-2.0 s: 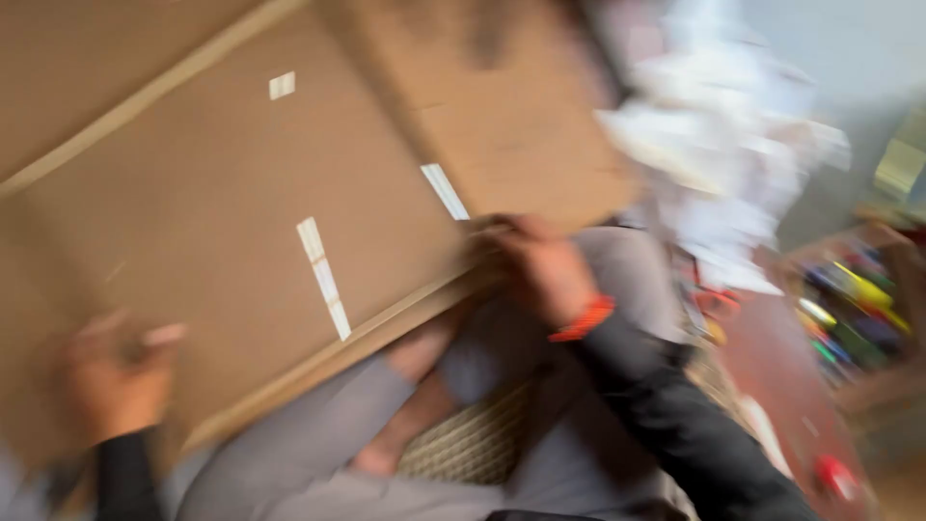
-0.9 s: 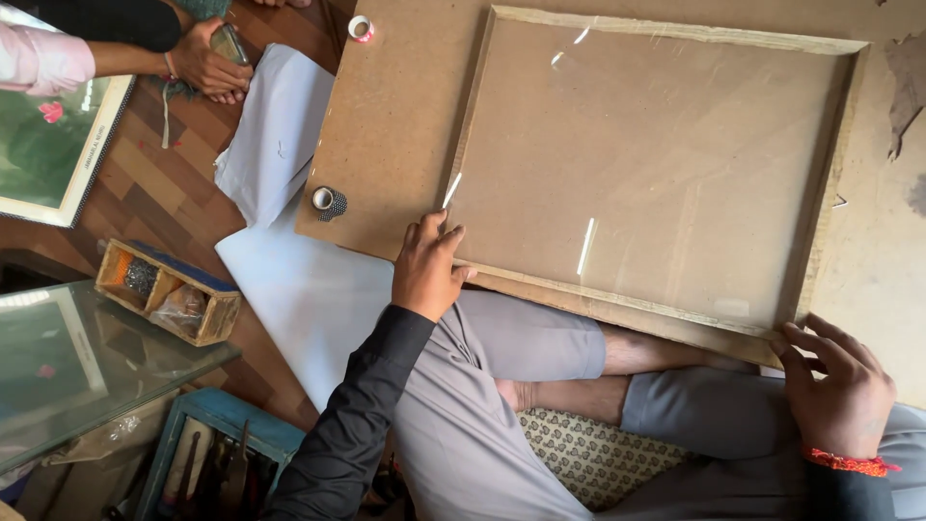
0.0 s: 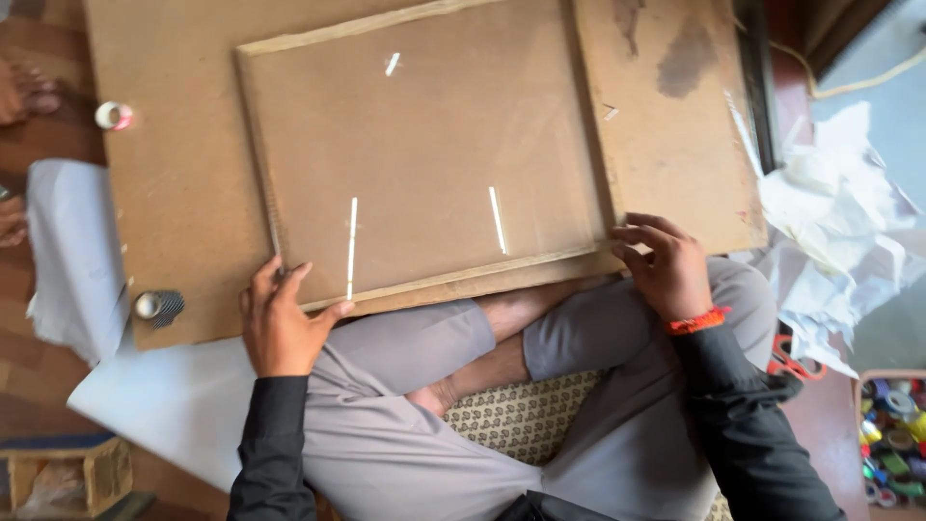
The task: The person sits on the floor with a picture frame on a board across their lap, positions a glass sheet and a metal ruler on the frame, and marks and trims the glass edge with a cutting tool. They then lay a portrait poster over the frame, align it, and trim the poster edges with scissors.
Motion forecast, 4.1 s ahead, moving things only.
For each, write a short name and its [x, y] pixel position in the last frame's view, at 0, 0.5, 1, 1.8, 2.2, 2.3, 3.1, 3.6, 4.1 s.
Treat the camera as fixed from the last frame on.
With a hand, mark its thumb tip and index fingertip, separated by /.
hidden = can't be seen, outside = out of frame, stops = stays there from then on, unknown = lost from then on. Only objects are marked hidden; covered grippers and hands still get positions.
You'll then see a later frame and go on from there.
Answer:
clear glass sheet: [430, 149] [405, 146] [423, 148] [361, 103] outside outside [416, 160] [409, 166] [418, 143]
left hand: [348, 305]/[304, 267] [301, 298]/[260, 256] [308, 300]/[269, 252] [97, 214]/[44, 157] outside outside [255, 201]/[235, 188] [306, 276]/[263, 224] [302, 312]/[274, 279]
right hand: [617, 247]/[615, 228] [587, 273]/[580, 256] [584, 272]/[586, 237] [714, 126]/[742, 106] outside outside [572, 79]/[582, 69] [587, 122]/[588, 101] [602, 262]/[597, 238]

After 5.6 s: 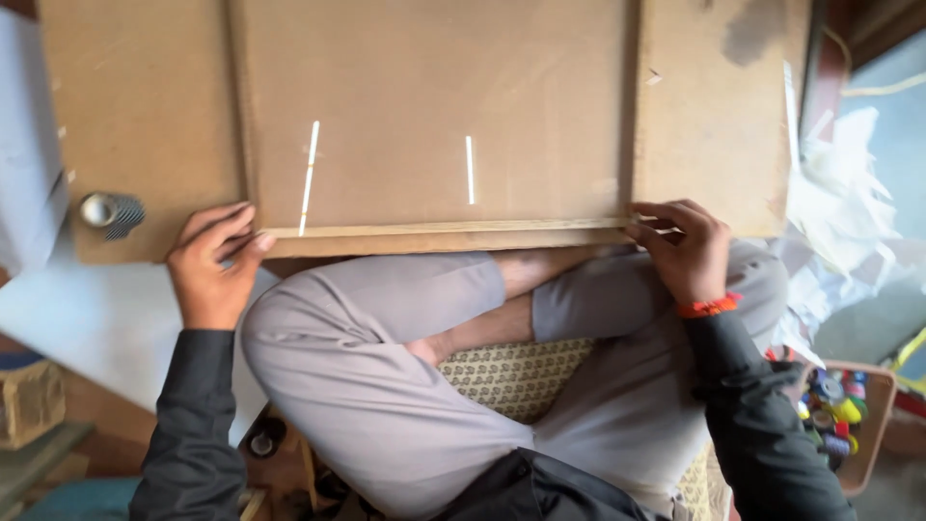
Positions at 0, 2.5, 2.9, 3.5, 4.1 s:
clear glass sheet: [441, 94] [478, 54] [405, 91] [422, 82] [390, 68]
right hand: [632, 227]/[637, 206] [638, 233]/[633, 210] [636, 236]/[633, 208] [635, 228]/[634, 205] [679, 239]/[699, 219]

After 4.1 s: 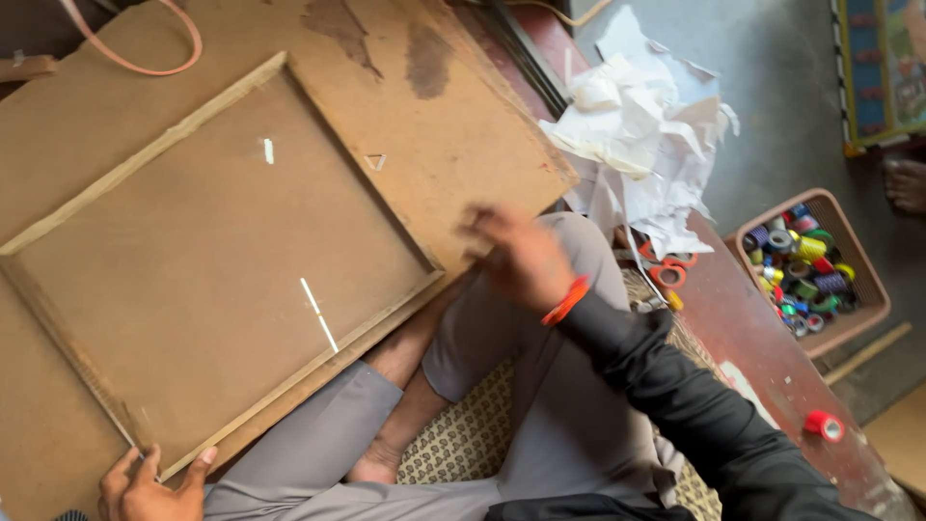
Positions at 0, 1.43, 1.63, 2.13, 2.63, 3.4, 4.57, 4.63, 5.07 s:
long dark metal ruler: [532, 61] [532, 61] [532, 61] [564, 110] [563, 117] [362, 165] [384, 191] [387, 197] [379, 195]
silver pen-shaped glass cutter: hidden [646, 212] hidden hidden hidden [562, 272] [523, 256] [528, 257] [527, 279]
right hand: [478, 253]/[471, 234] [646, 187]/[655, 154] [634, 228]/[646, 182] [638, 227]/[646, 182] [652, 227]/[670, 200] [585, 318]/[578, 310] [529, 273]/[519, 240] [533, 273]/[523, 241] [537, 272]/[522, 273]

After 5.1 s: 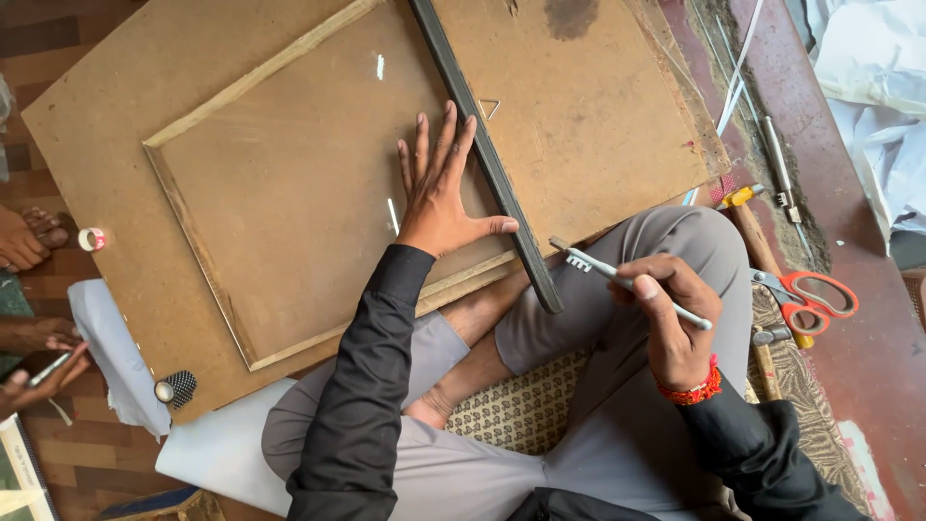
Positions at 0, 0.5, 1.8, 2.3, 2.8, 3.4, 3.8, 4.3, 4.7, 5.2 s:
long dark metal ruler: [482, 145] [486, 154] [455, 132] [452, 123] [460, 143] [457, 161] [385, 201] stops
silver pen-shaped glass cutter: [629, 282] [608, 279] hidden hidden [513, 54] [619, 235] [556, 154] stops
thin glass offcut strip: hidden hidden hidden hidden hidden hidden hidden [474, 137] [474, 137] [504, 110]
left hand: [517, 234]/[466, 117] [519, 236]/[467, 120] [523, 236]/[469, 116] [521, 233]/[469, 115] [520, 230]/[473, 114] [517, 233]/[469, 119] [303, 274]/[235, 256] [244, 299]/[197, 284] [244, 299]/[196, 283] [243, 295]/[191, 278]
right hand: [645, 279]/[625, 274] [607, 278]/[596, 256] unknown

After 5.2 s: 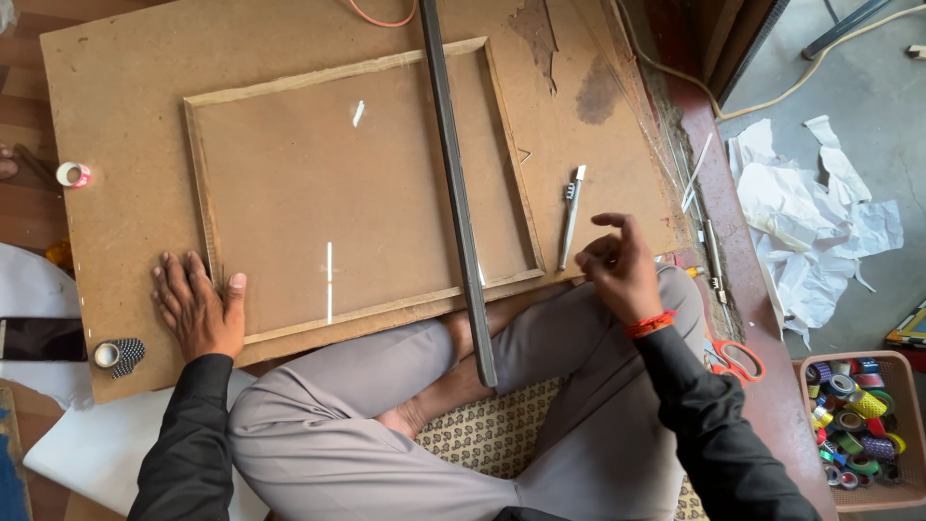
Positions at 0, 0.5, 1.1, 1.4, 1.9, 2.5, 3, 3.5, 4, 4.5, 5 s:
clear glass sheet: [362, 191] [356, 195] [364, 184] [363, 186] [358, 187] [363, 184] [363, 187] [367, 179] [372, 166] [363, 173] [328, 202]
wooden picture frame: [362, 191] [362, 191] [362, 191] [362, 191] [362, 191] [363, 185] [363, 187] [368, 179] [372, 166] [363, 173] [328, 202]
long dark metal ruler: [457, 181] [457, 181] [457, 181] [457, 181] [445, 162] [457, 194] [457, 194] [457, 194] [504, 190] [546, 196] [544, 199]
silver pen-shaped glass cutter: [572, 216] [572, 216] [572, 216] [572, 216] [594, 205] [534, 124] [528, 167] [543, 193] [531, 339] [603, 344] [609, 359]
thin glass offcut strip: [554, 159] [586, 144] stops
left hand: [246, 269]/[186, 242] [274, 348]/[233, 303] [271, 341]/[233, 301] [272, 338]/[235, 297] [488, 340]/[454, 305] [437, 322]/[395, 304] [390, 315]/[360, 301] [385, 310]/[342, 294] [505, 370]/[500, 351] [490, 312]/[414, 316] [384, 371]/[308, 335]
right hand: [582, 257]/[598, 223] [558, 287]/[552, 262] [549, 276]/[533, 264] [554, 272]/[539, 256] [589, 212]/[607, 165] [534, 143]/[531, 130] [530, 183]/[531, 172] [534, 207]/[545, 195] [506, 360]/[519, 329] [565, 364]/[583, 319] [568, 382]/[585, 331]

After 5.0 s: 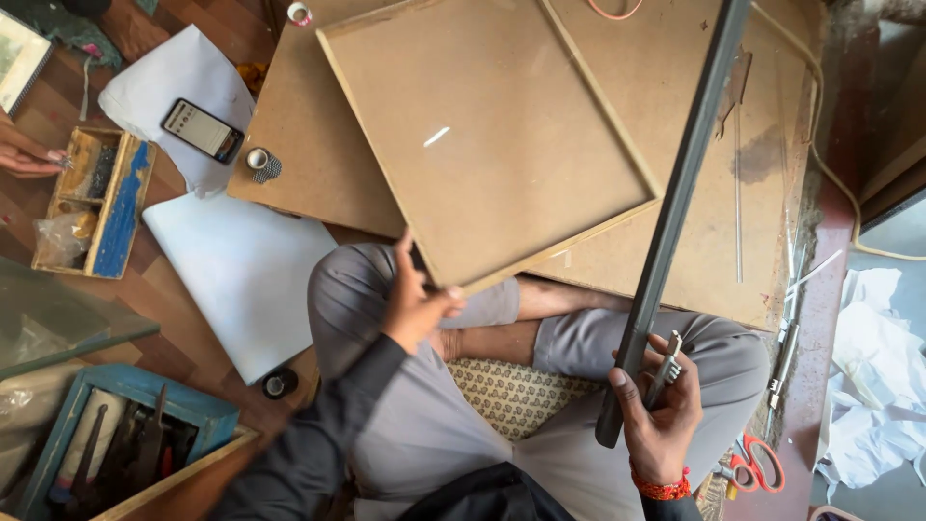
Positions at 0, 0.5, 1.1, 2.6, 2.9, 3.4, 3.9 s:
clear glass sheet: [485, 130] [451, 107] [438, 105] stops
wooden picture frame: [485, 130] [451, 107] [438, 105] stops
long dark metal ruler: [677, 210] [549, 140] [529, 123] [536, 145] [535, 153] [531, 168] [532, 169]
silver pen-shaped glass cutter: [666, 369] [572, 270] [571, 242] [586, 267] [608, 265] [618, 272] [590, 254]
left hand: [454, 288]/[409, 227] [329, 221]/[320, 154] [327, 239]/[318, 204] [539, 178]/[544, 78] stops
right hand: [616, 371]/[652, 338] [536, 283]/[559, 248] [551, 245]/[557, 225] [577, 280]/[580, 261] [603, 288]/[599, 274] [598, 275]/[592, 262] [569, 258]/[578, 251]

